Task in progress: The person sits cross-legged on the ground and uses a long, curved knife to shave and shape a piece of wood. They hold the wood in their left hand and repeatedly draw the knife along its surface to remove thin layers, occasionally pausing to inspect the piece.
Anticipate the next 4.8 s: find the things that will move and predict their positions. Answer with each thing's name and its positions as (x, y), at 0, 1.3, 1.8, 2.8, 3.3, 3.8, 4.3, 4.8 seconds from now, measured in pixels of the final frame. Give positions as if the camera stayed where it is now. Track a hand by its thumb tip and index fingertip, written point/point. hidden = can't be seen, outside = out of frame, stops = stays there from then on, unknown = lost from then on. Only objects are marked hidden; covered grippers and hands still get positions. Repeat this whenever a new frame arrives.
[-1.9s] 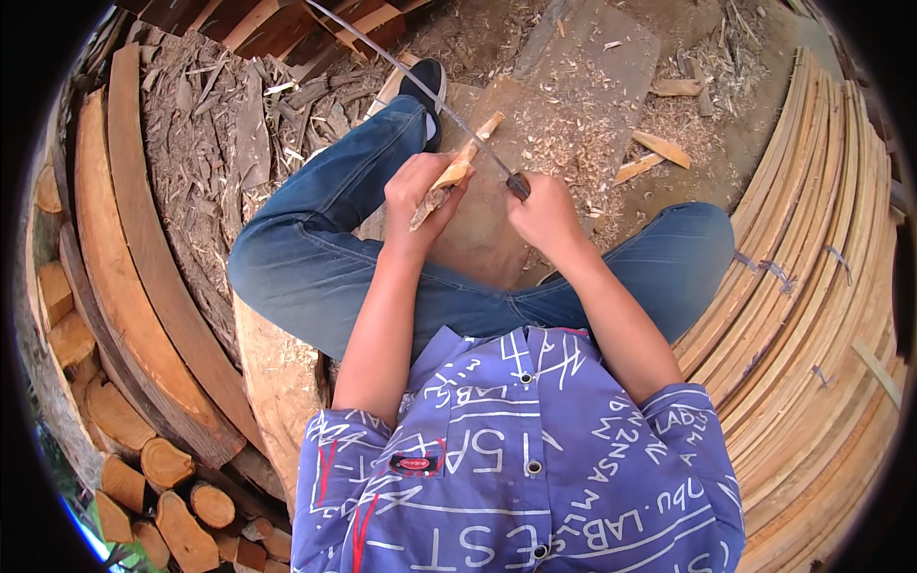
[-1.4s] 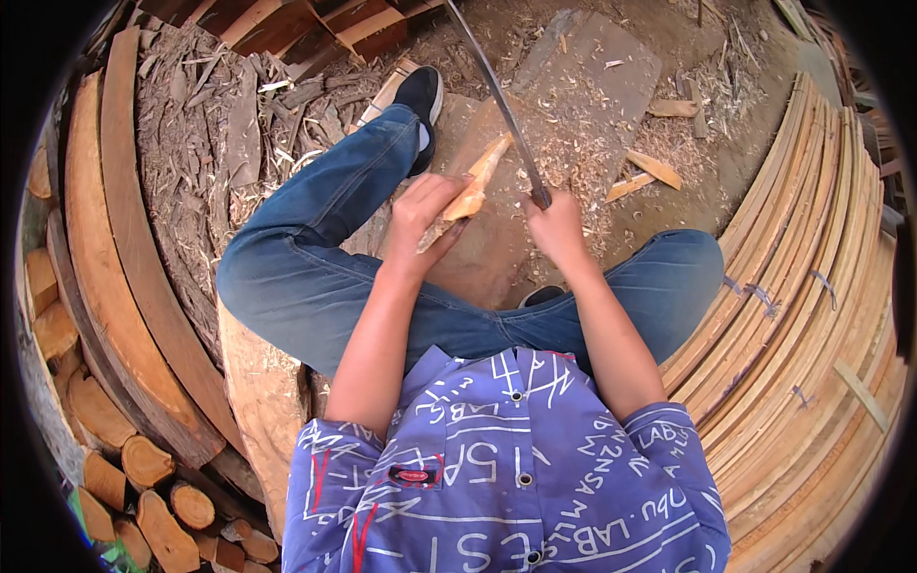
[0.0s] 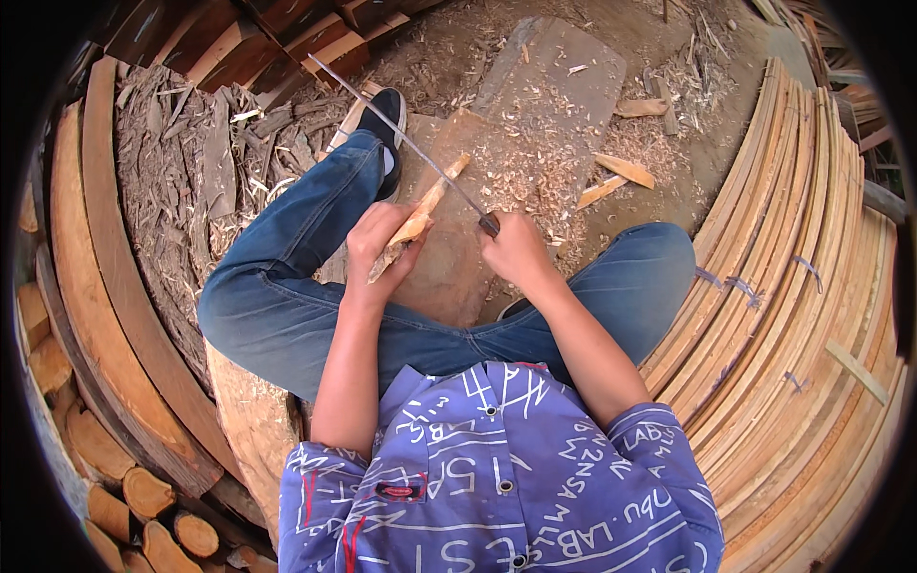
long curved knife: (408, 140) (410, 138) (460, 139) (394, 128) (363, 126) (387, 117) (411, 132) (425, 137)
right hand: (486, 234)/(489, 232) (487, 234)/(491, 237) (496, 224)/(506, 230) (466, 231)/(470, 231) (467, 237)/(473, 236) (471, 224)/(479, 231) (479, 233)/(481, 236) (486, 228)/(492, 231)

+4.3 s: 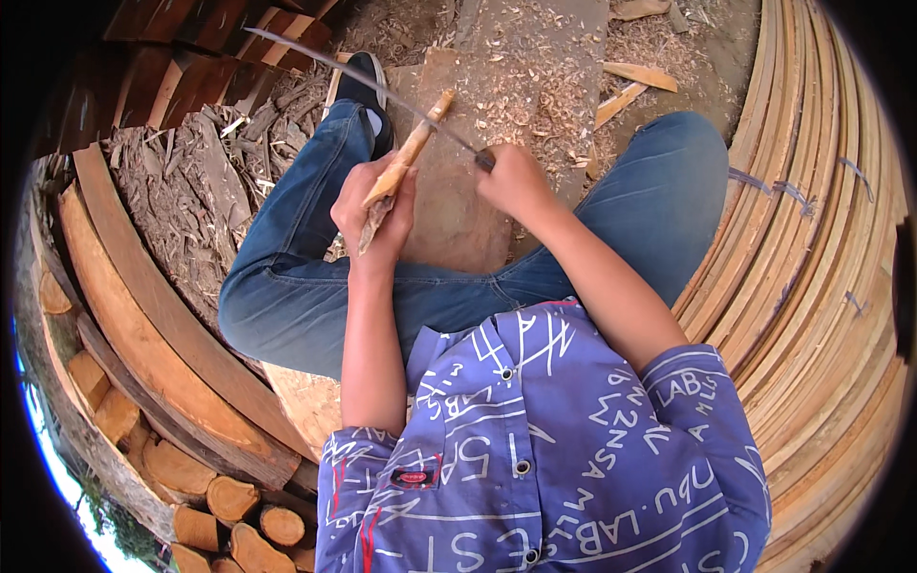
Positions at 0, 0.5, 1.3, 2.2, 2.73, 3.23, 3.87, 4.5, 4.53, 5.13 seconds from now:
long curved knife: (380, 89) (397, 89) (393, 79) (391, 88) (431, 81) (347, 103) (403, 87) (346, 94) (348, 96) (408, 88)
forked piece of pale wood: (398, 169) (401, 168) (388, 157) (387, 165) (422, 181) (404, 179) (405, 178) (400, 175) (401, 177) (410, 173)
left hand: (408, 170)/(395, 162) (409, 170)/(397, 162) (398, 165)/(384, 156) (398, 171)/(385, 165) (423, 186)/(413, 171) (411, 182)/(405, 165) (417, 177)/(408, 159) (409, 178)/(399, 161) (409, 178)/(400, 160) (418, 175)/(409, 159)
right hand: (482, 172)/(486, 174) (490, 164)/(499, 166) (487, 165)/(493, 169) (482, 164)/(488, 166) (495, 158)/(504, 163) (466, 160)/(476, 162) (500, 161)/(506, 164) (478, 171)/(483, 169) (482, 167)/(486, 165) (495, 164)/(500, 164)

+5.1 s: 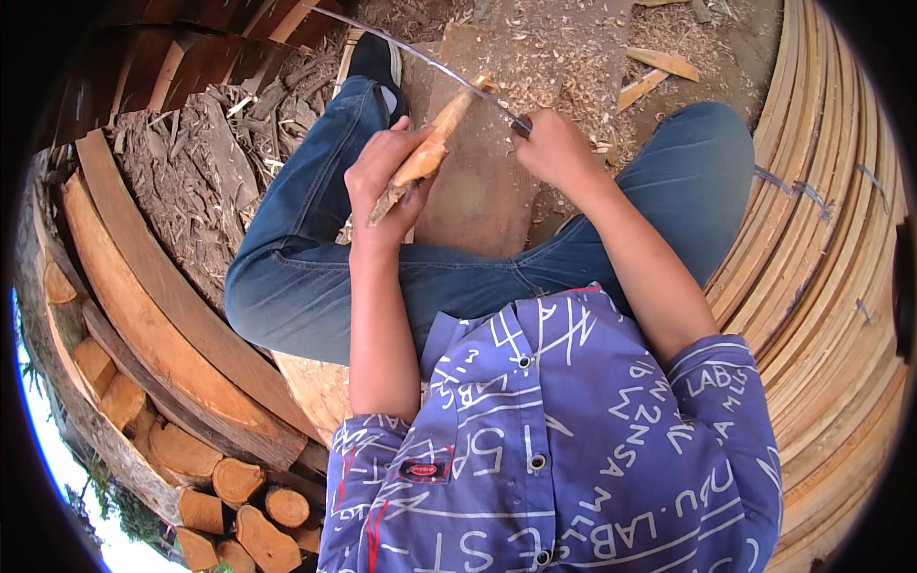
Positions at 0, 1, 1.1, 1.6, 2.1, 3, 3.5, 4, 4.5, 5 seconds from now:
long curved knife: (427, 59) (360, 71) (430, 62) (431, 66) (348, 94) (412, 70) (368, 104) (384, 109) (490, 54) (348, 94)
forked piece of pale wood: (430, 148) (426, 151) (430, 152) (430, 153) (426, 152) (420, 160) (393, 177) (363, 174) (354, 157) (384, 173)
left hand: (439, 151)/(430, 133) (437, 153)/(430, 138) (437, 158)/(432, 142) (435, 162)/(425, 145) (432, 167)/(421, 148) (423, 170)/(414, 152) (399, 188)/(388, 173) (365, 188)/(349, 180) (349, 160)/(331, 154) (396, 179)/(377, 175)
right hand: (518, 142)/(523, 142) (505, 147)/(507, 149) (513, 143)/(516, 144) (509, 151)/(513, 152) (499, 156)/(501, 155) (513, 155)/(522, 155) (506, 155)/(512, 151) (507, 164)/(522, 161) (532, 139)/(551, 153) (465, 148)/(498, 170)

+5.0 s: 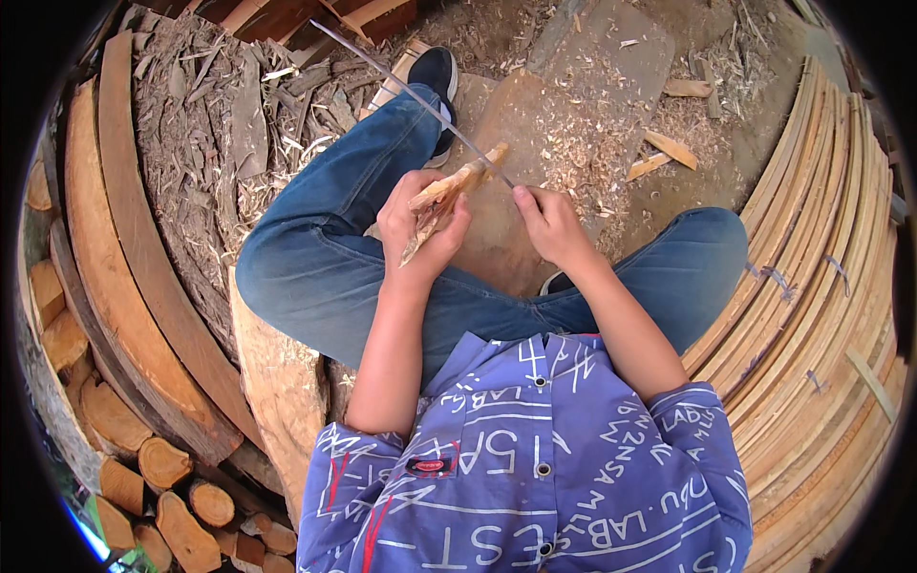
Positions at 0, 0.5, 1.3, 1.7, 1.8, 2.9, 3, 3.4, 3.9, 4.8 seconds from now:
long curved knife: (423, 103) (448, 113) (449, 112) (472, 112) (465, 108) (426, 111) (402, 114) (402, 110) (411, 107) (445, 109)
forked piece of pale wood: (449, 188) (466, 194) (470, 197) (466, 195) (449, 194) (448, 198) (445, 200) (446, 200) stops
left hand: (458, 197)/(442, 187) (472, 205)/(457, 205) (474, 209)/(456, 212) (472, 203)/(457, 209) (453, 207)/(437, 211) (457, 209)/(440, 209) (453, 208)/(435, 203) (457, 207)/(438, 206) stops
right hand: (516, 188)/(530, 215) (523, 188)/(534, 215) (514, 183)/(525, 210) (527, 178)/(541, 207) (514, 186)/(527, 213) (498, 189)/(512, 215) (489, 192)/(504, 217) (481, 188)/(496, 214) (487, 183)/(500, 209) (509, 182)/(523, 207)

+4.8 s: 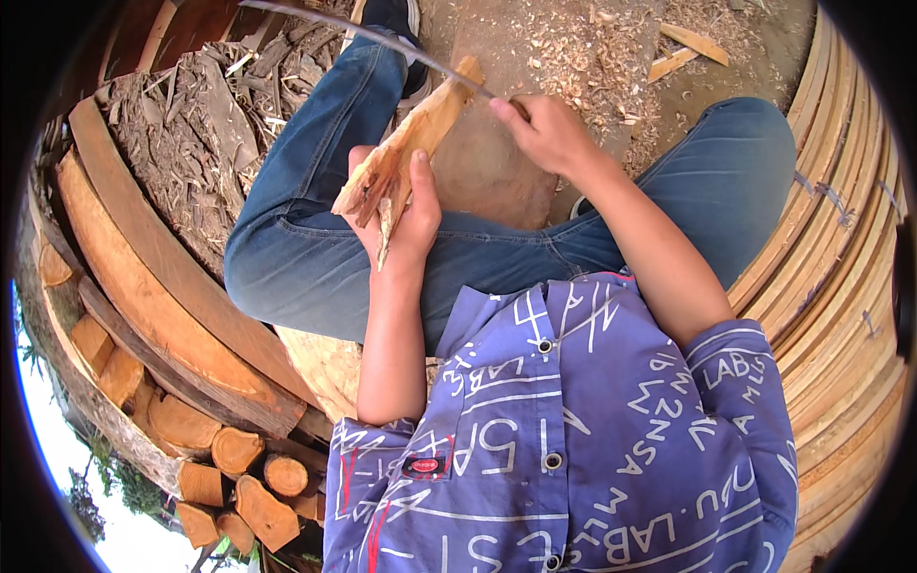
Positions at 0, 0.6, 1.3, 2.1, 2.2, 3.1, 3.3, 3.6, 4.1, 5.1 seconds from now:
long curved knife: (393, 43) (426, 51) (425, 58) (413, 44) (400, 46) (447, 56) (418, 60) (378, 46) (402, 50) (416, 51)
forked piece of pale wood: (410, 145) (432, 161) (429, 156) (403, 143) (402, 143) (422, 143) (418, 150) (421, 139) stops
left hand: (419, 151)/(400, 156) (443, 171)/(420, 171) (445, 165)/(425, 170) (417, 147)/(392, 147) (413, 145)/(388, 147) (442, 139)/(416, 147) (435, 153)/(413, 161) (433, 146)/(411, 155) (430, 150)/(399, 145) (421, 143)/(401, 149)
right hand: (490, 104)/(520, 127) (501, 109)/(531, 136) (494, 105)/(526, 127) (500, 127)/(522, 131) (494, 131)/(510, 133) (511, 126)/(518, 132) (493, 135)/(498, 136) (497, 137)/(503, 135) (502, 138)/(510, 137) (513, 135)/(518, 133)

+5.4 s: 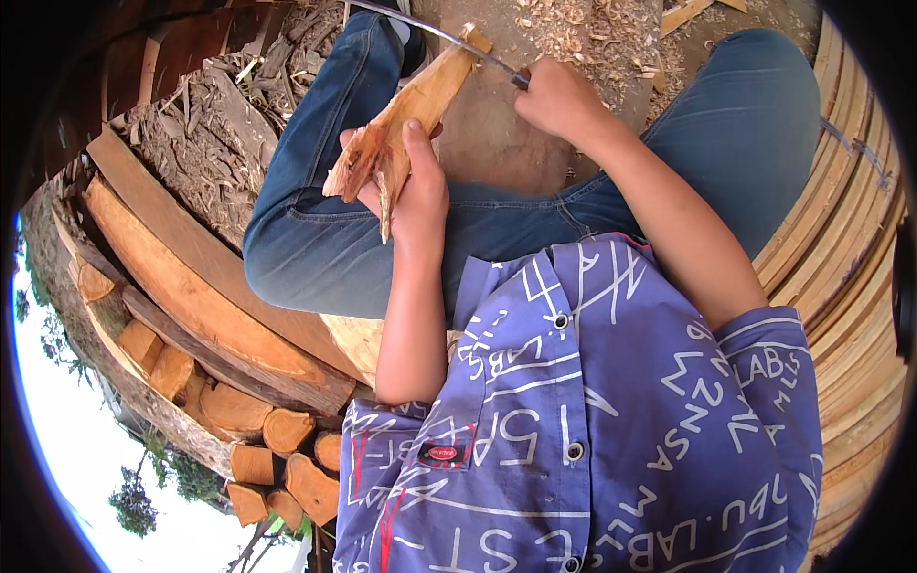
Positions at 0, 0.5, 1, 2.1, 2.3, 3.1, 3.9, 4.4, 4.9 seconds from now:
long curved knife: (430, 29) (412, 21) (357, 44) (467, 24) (501, 20) (427, 15) (306, 86) (362, 47) (474, 0)
forked piece of pale wood: (405, 119) (408, 117) (406, 119) (418, 143) (418, 141) (431, 108) (399, 108) (417, 106) (428, 96)
left hand: (411, 126)/(389, 134) (415, 122)/(367, 123) (410, 126)/(377, 126) (422, 153)/(406, 131) (418, 157)/(406, 135) (437, 148)/(435, 133) (395, 134)/(372, 140) (429, 126)/(401, 121) (447, 122)/(418, 115)
right hand: (527, 98)/(534, 97) (524, 93)/(535, 98) (498, 97)/(508, 93) (525, 83)/(542, 90) (534, 76)/(551, 83) (510, 94)/(536, 102) (471, 133)/(485, 134) (506, 115)/(521, 120) (536, 89)/(551, 96)

